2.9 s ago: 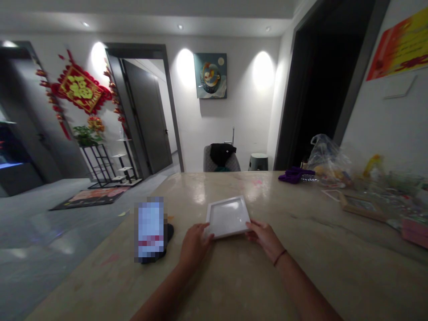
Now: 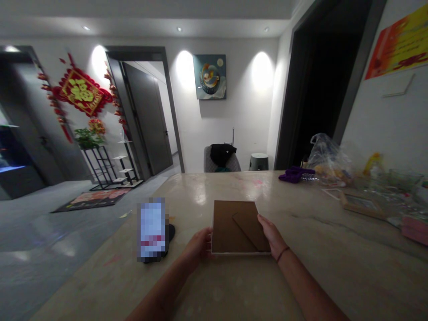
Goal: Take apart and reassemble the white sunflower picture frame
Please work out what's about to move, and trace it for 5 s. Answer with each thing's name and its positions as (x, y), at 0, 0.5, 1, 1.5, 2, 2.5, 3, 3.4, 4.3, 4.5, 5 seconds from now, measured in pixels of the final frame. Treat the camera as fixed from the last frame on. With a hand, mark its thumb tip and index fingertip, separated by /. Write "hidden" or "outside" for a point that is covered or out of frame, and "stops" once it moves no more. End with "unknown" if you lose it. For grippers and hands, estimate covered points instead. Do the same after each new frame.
white picture frame: (239, 230) (239, 231) (237, 234) (237, 237) (237, 239) (237, 238) (237, 238) (237, 236) (232, 233) (235, 236) (231, 234)
brown backing board with stand: (239, 226) (239, 228) (235, 230) (236, 235) (236, 237) (235, 235) (234, 235) (231, 234) (226, 232) (231, 235) (227, 232)
left hand: (214, 228)/(220, 235) (218, 231)/(221, 233) (213, 228)/(213, 231) (212, 231)/(208, 218) (213, 233)/(211, 227) (211, 229)/(211, 220) (212, 228)/(210, 235) (210, 227)/(213, 232) (204, 223)/(207, 225) (210, 226)/(213, 229) (207, 224)/(210, 224)
right hand: (256, 215)/(253, 214) (255, 216)/(254, 215) (252, 216)/(251, 215) (251, 218)/(248, 217) (250, 219)/(248, 217) (250, 219)/(246, 221) (250, 219)/(247, 217) (252, 218)/(248, 215) (248, 224)/(244, 220) stops

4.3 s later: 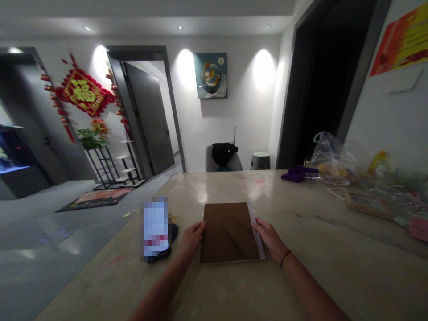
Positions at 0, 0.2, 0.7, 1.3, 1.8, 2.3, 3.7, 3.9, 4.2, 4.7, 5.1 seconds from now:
brown backing board with stand: (229, 232) (235, 234) (231, 232) (232, 235) (231, 235) (225, 234) (220, 229) (218, 225) (219, 223) (264, 211) (277, 224)
sunflower print: hidden hidden hidden hidden hidden hidden (247, 226) (237, 239) (229, 230) stops
left hand: (207, 222)/(210, 224) (213, 226)/(216, 229) (210, 223)/(213, 223) (212, 226)/(209, 232) (209, 225)/(208, 232) (205, 222)/(205, 226) (200, 221)/(199, 224) (198, 220)/(198, 223) (198, 217)/(199, 219) (223, 242)/(218, 225) (226, 250)/(218, 228)
right hand: (251, 223)/(247, 220) (251, 221)/(247, 221) (251, 223)/(246, 220) (251, 223)/(246, 220) (249, 224)/(245, 222) (250, 224)/(246, 220) (256, 221)/(255, 213) (247, 220)/(247, 214) (243, 221)/(239, 217) (290, 213)/(284, 207) (301, 224)/(295, 219)

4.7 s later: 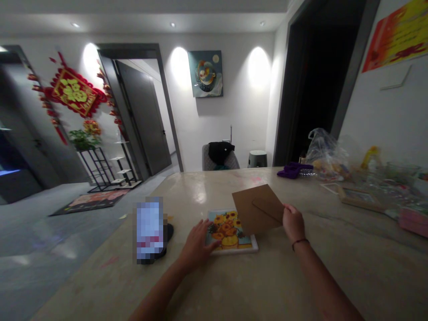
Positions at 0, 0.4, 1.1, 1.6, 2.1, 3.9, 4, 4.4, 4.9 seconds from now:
brown backing board with stand: (259, 209) (272, 221) stops
sunflower print: (228, 230) (228, 230) (228, 230) (228, 230) (226, 227) (230, 203) (228, 204) (225, 206) (222, 205)
left hand: (219, 241)/(213, 224) (221, 249)/(213, 227) (214, 239)/(204, 227) (209, 234)/(204, 227) (207, 233)/(206, 227) (210, 224)/(222, 230) (213, 226)/(224, 231) (209, 224)/(210, 228) (197, 220)/(199, 220)
right hand: (285, 210)/(279, 204) (296, 220)/(291, 216) (234, 235)/(236, 225) (230, 239)/(234, 225) (224, 248)/(233, 225) (241, 215)/(238, 222) (240, 216)/(235, 219) (237, 220)/(231, 217) (245, 214)/(245, 216)

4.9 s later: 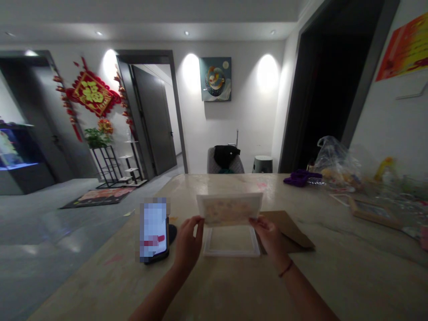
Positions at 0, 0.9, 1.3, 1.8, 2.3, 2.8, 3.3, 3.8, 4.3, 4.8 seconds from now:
brown backing board with stand: (284, 231) (284, 231) (284, 231) (284, 231) (280, 225) (241, 233) (236, 234) (239, 230) (235, 230) (231, 230)
sunflower print: (229, 210) (232, 230) (232, 232) (231, 233) (231, 233) (231, 233) (231, 233) (214, 234) hidden hidden
left hand: (202, 222)/(204, 223) (211, 235)/(210, 227) (209, 240)/(211, 231) (220, 246)/(217, 232) (217, 242)/(215, 232) (210, 235)/(212, 229) (216, 241)/(212, 229) (206, 243)/(212, 229) (209, 246)/(216, 230) (217, 241)/(218, 235)
right hand: (251, 220)/(250, 222) (251, 234)/(250, 233) (254, 237)/(250, 224) (247, 234)/(249, 223) (284, 225)/(283, 221) (247, 231)/(249, 223) (248, 227)/(252, 225) (255, 224)/(256, 223) (254, 224)/(257, 219) (251, 225)/(253, 219)

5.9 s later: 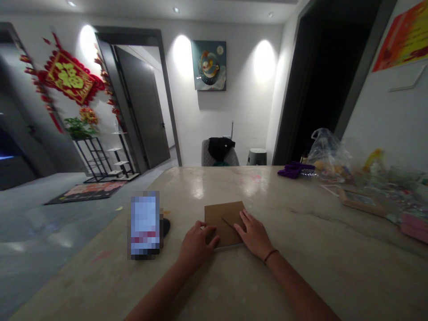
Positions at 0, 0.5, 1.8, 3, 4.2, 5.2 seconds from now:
white picture frame: (227, 226) (226, 226) (228, 226) (227, 213) (225, 192) (224, 218)
brown backing board with stand: (226, 224) (225, 223) (228, 224) (227, 211) (222, 204) hidden
left hand: (217, 237)/(215, 229) (217, 240)/(214, 227) (215, 249)/(211, 227) (198, 227)/(193, 208) (205, 217)/(213, 218) (210, 235)/(204, 228)
right hand: (236, 224)/(240, 212) (235, 225)/(239, 212) (241, 248)/(245, 218) (262, 228)/(258, 205) (234, 222)/(233, 206) (238, 235)/(244, 219)

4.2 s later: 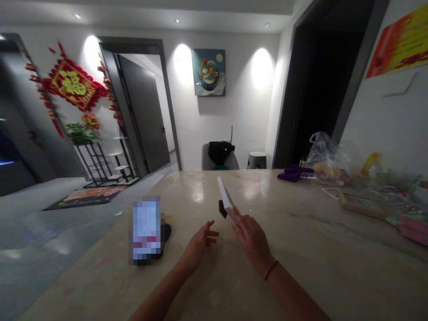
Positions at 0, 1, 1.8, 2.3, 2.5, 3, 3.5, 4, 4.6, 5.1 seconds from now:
white picture frame: (225, 196) (225, 222) (225, 217) (225, 217) (225, 218) (226, 209) (220, 206) (226, 202) (220, 203) (226, 208)
brown backing board with stand: (223, 208) hidden hidden hidden hidden hidden hidden (230, 214) (222, 203) (225, 207)
sunflower print: hidden (224, 221) (225, 216) (225, 216) (225, 216) (225, 208) (219, 205) hidden hidden hidden
left hand: (206, 222)/(214, 223) (211, 239)/(205, 233) (194, 212)/(197, 227) (196, 216)/(196, 236) (204, 226)/(199, 232) (205, 233)/(202, 221) (213, 236)/(220, 228) (217, 234)/(220, 227) (223, 235)/(220, 233) (200, 219)/(200, 215)
right hand: (235, 226)/(233, 211) (239, 240)/(245, 223) (255, 208)/(249, 217) (258, 211)/(254, 231) (247, 220)/(247, 231) (244, 223)/(241, 218) (232, 228)/(235, 221) (238, 219)/(233, 220) (240, 221)/(235, 216) (247, 217)/(245, 210)

